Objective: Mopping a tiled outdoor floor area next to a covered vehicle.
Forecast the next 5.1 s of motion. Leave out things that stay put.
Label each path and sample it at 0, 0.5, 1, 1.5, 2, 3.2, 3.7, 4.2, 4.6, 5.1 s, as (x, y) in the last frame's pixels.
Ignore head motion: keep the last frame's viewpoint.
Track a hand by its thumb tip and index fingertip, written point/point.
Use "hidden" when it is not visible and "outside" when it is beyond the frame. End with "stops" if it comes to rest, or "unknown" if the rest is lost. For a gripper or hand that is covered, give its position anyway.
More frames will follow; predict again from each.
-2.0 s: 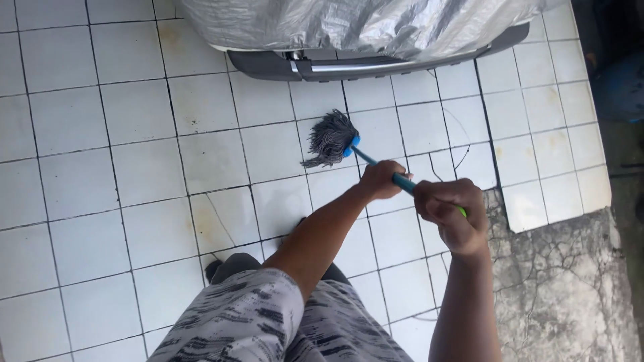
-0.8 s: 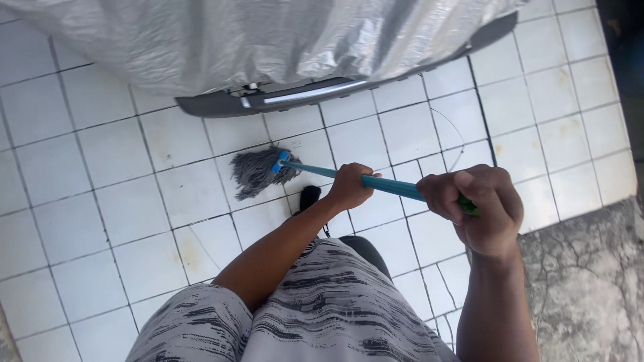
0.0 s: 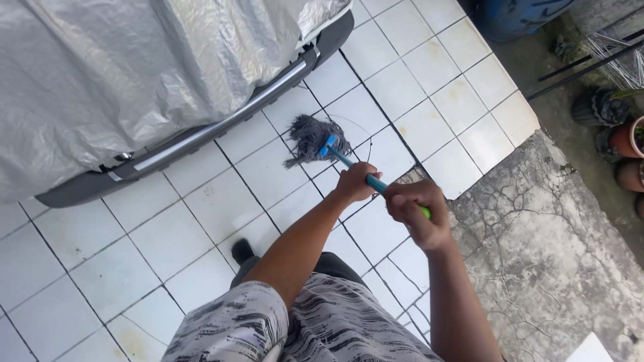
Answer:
string mop with blue handle: (345, 161) (260, 225) (121, 302) (151, 201) (312, 109) (118, 346) outside outside outside outside
left hand: (383, 175)/(371, 183) (315, 204)/(310, 205) (187, 249)/(182, 252) (217, 180)/(214, 195) (352, 127)/(343, 137) (186, 283)/(185, 282) (233, 318)/(225, 340) (359, 333)/(356, 338) outside outside
right hand: (399, 200)/(410, 222) (363, 204)/(366, 227) (148, 271)/(179, 283) (183, 224)/(201, 235) (341, 133)/(349, 152) (133, 313)/(155, 322) outside outside outside outside

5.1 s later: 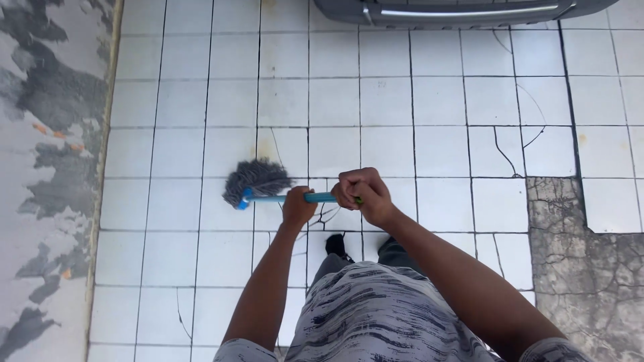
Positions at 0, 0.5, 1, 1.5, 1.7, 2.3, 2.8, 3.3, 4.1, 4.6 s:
string mop with blue handle: (280, 198) (302, 224) (490, 276) (467, 295) (389, 296) (205, 333) (174, 327) (146, 196) (100, 72) outside
left hand: (314, 194)/(310, 197) (336, 219)/(327, 231) (512, 280)/(502, 286) (502, 283)/(490, 290) (428, 272)/(421, 277) (262, 285)/(257, 295) (241, 276)/(234, 280) (154, 204)/(158, 216) outside (17, 21)/(38, 13)
right hand: (353, 197)/(359, 202) (382, 240)/(389, 253) outside outside (542, 328)/(540, 350) (252, 361)/outside (194, 333)/(206, 343) (49, 224)/(37, 201) (95, 94)/(103, 92) outside

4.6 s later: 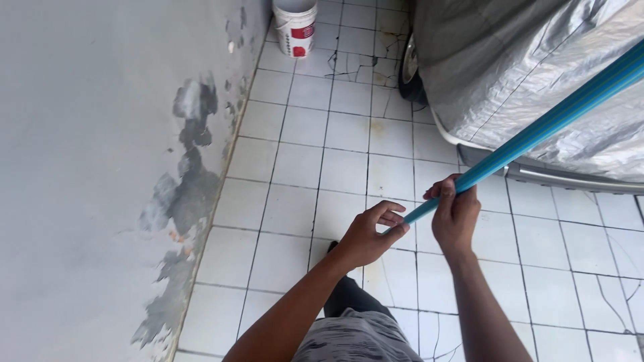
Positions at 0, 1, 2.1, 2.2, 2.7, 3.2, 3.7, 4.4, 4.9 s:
string mop with blue handle: (465, 182) outside outside outside outside outside outside outside outside
left hand: (408, 229)/(403, 212) outside outside outside outside outside outside outside outside
right hand: (446, 178)/(442, 183) outside outside outside outside outside outside outside outside

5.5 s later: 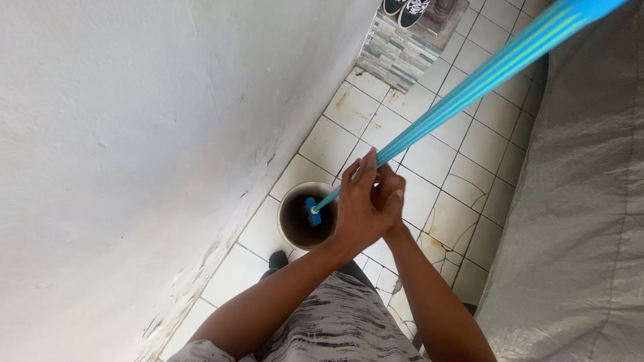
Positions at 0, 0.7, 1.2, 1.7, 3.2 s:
string mop with blue handle: (385, 155) (377, 183) (368, 200) (363, 211) (376, 157)
left hand: (398, 196)/(371, 149) (377, 194)/(372, 176) (360, 209)/(361, 196) (354, 218)/(356, 207) (355, 196)/(348, 190)
right hand: (362, 175)/(363, 164) (360, 194)/(364, 195) (353, 212)/(351, 210) (347, 223)/(345, 221) (377, 159)/(378, 156)

